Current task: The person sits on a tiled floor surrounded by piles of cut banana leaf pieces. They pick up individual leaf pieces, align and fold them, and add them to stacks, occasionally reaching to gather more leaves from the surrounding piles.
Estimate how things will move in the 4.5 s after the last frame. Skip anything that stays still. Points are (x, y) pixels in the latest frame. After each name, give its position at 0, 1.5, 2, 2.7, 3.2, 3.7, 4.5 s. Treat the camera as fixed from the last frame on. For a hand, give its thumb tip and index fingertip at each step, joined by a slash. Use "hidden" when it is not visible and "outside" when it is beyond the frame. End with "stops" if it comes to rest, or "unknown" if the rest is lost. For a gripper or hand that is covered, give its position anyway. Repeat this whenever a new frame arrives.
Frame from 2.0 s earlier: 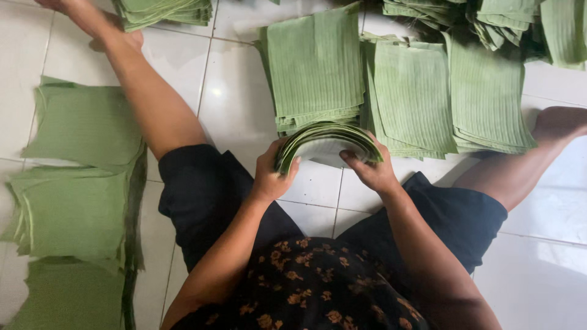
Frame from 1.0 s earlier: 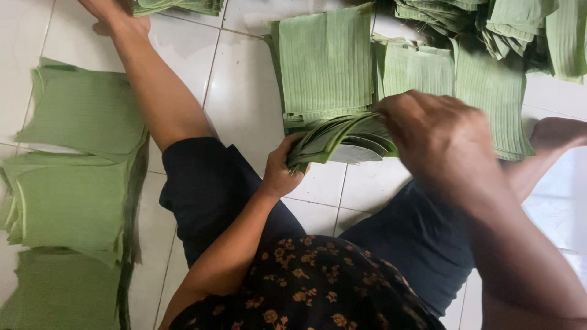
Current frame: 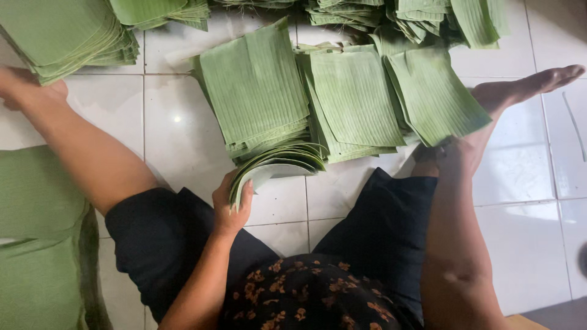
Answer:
thin bundle of banana leaf pieces: (273, 165) (259, 166) (281, 152) (281, 154) (268, 159) (269, 163) (256, 172)
pale green banana leaf piece: (437, 93) (412, 90) stops
ribbed banana leaf piece: hidden hidden (378, 83) (325, 109) stops
left hand: (249, 181)/(246, 169) (262, 182)/(249, 161) (255, 175)/(247, 163) (254, 176)/(247, 163) (258, 177)/(246, 162) (262, 180)/(246, 156) (254, 174)/(251, 161)
right hand: (471, 113)/(469, 113) (275, 171)/(266, 161) (474, 89)/(477, 87) (378, 149)/(368, 156) (294, 151)/(285, 133) (293, 149)/(290, 145) (377, 102)/(373, 97)

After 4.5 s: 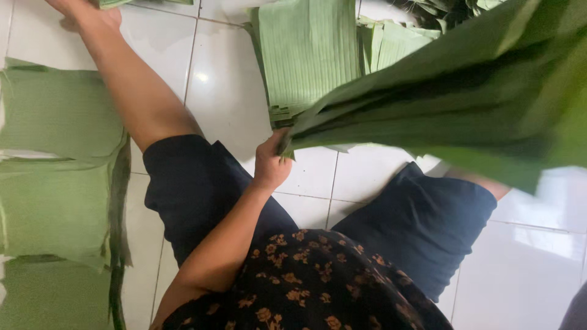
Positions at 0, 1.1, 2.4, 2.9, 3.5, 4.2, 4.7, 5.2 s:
thin bundle of banana leaf pieces: (293, 139) (301, 139) (325, 163) (335, 147) (339, 158) (207, 182) (207, 193) (178, 197)
few banana leaf pieces: (449, 105) (460, 80) (413, 87) stops
square banana leaf piece: hidden hidden hidden hidden hidden (333, 146) (334, 149) (312, 151)
left hand: (291, 140)/(291, 127) (278, 138)/(277, 129) (293, 159)/(300, 146) (293, 151)/(296, 144) (310, 154)/(312, 142) (122, 155)/(131, 144) (136, 164)/(135, 159) (245, 181)/(226, 147)
right hand: (465, 83)/(463, 77) (554, 98)/(562, 92) (337, 170)/(354, 144) (347, 155)/(346, 152) (337, 165)/(338, 158) (358, 156)/(359, 150) (358, 155)/(363, 150) (336, 164)/(332, 154)

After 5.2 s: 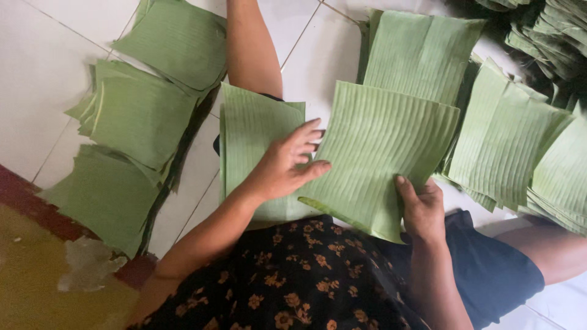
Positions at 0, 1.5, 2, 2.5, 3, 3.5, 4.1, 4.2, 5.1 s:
thin bundle of banana leaf pieces: (257, 147) (269, 161) (294, 152) (305, 168) (538, 116) (501, 142) (503, 150) (503, 150) (495, 139)
square banana leaf piece: (381, 158) (275, 152) hidden hidden hidden hidden (514, 121) (514, 120) (496, 139)
left hand: (321, 156)/(314, 121) (230, 140)/(232, 142) (261, 153)/(267, 138) (290, 156)/(299, 142) (292, 149)/(299, 136) (340, 190)/(347, 178) (432, 185)/(449, 161) (442, 179)/(458, 154) (432, 170)/(440, 144)
right hand: (400, 179)/(399, 169) (312, 161)/(316, 157) (353, 141)/(369, 115) (344, 137)/(344, 120) (562, 172)/(570, 168) (476, 186)/(472, 183) (552, 175)/(552, 180) (552, 172)/(556, 175) (526, 153)/(547, 143)

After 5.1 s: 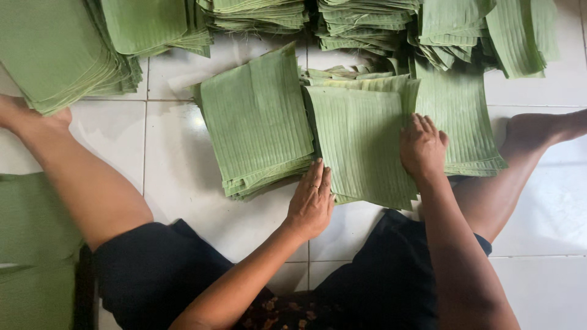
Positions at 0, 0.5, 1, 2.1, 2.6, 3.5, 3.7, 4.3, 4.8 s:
thick bundle of banana leaf pieces: (255, 11) (255, 11) (255, 11) (253, 132) (335, 260) (313, 223) (309, 226) (293, 234) (320, 234)
left hand: (333, 196)/(326, 168) (279, 239)/(283, 217) (274, 244)/(276, 222) (270, 194)/(210, 191) (269, 298)/(268, 274) (276, 253)/(279, 244) (271, 247)/(270, 229) (277, 242)/(266, 214) (278, 250)/(255, 205)
right hand: (404, 130)/(416, 112) (365, 208)/(363, 165) (264, 36)/outside (361, 136)/(356, 129) (356, 271)/(402, 233) (348, 224)/(347, 218) (336, 240)/(335, 222) (289, 227)/(278, 206) (302, 247)/(308, 242)

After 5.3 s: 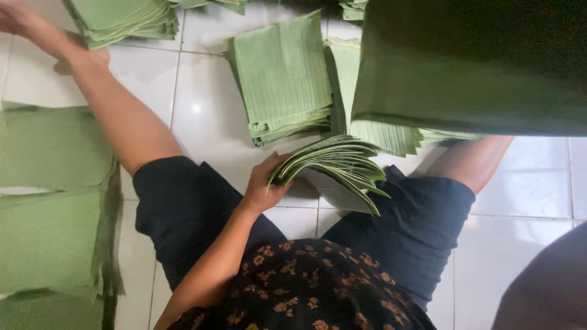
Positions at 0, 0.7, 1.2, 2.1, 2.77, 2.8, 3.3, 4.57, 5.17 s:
thick bundle of banana leaf pieces: (332, 170) (328, 167) (345, 162) (321, 169) (327, 146) (328, 147) (331, 150) (304, 148) (308, 146)
green banana leaf piece: (472, 66) (466, 97) (456, 85) stops
left hand: (290, 178)/(294, 157) (290, 177)/(293, 159) (300, 173)/(304, 159) (287, 187)/(280, 142) (292, 167)/(287, 145) (292, 169)/(287, 147) (293, 176)/(289, 153) (266, 165)/(263, 154) (270, 165)/(266, 154)
right hand: (548, 43)/(557, 43) (482, 133)/(502, 122) (373, 206)/(398, 164) (341, 179)/(340, 155) (339, 160)/(340, 152) (340, 161)/(341, 151) (368, 165)/(377, 137) unknown

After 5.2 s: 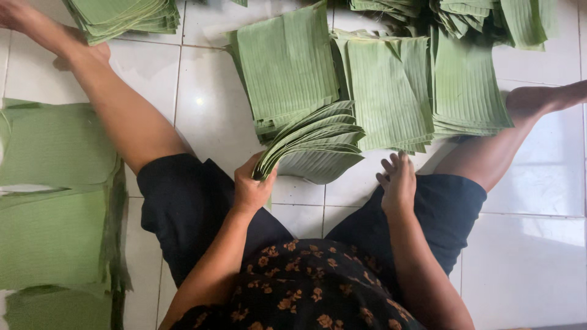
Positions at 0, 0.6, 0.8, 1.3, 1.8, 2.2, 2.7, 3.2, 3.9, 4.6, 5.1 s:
thick bundle of banana leaf pieces: (314, 144) (299, 143) (299, 148) (316, 155) (312, 150) (308, 145) (310, 145) (325, 162) (325, 140) (323, 150) (320, 149)
broad banana leaf piece: hidden hidden hidden (300, 150) (494, 60) (452, 63) (388, 91) stops
left hand: (275, 163)/(271, 152) (280, 169)/(271, 148) (280, 170)/(272, 150) (279, 169)/(275, 153) (272, 163)/(270, 153) (270, 162)/(269, 155) (271, 162)/(269, 155) (287, 177)/(285, 154) (299, 168)/(286, 139) (291, 163)/(285, 139) (291, 165)/(286, 141)
right hand: (402, 154)/(400, 147) (307, 148)/(297, 129) (306, 149)/(299, 137) (355, 109)/(367, 107) outside (453, 129)/(459, 131) (397, 156)/(389, 153) (340, 187)/(356, 144) (338, 159)/(337, 153) (340, 167)/(346, 134) (352, 132)/(346, 114)

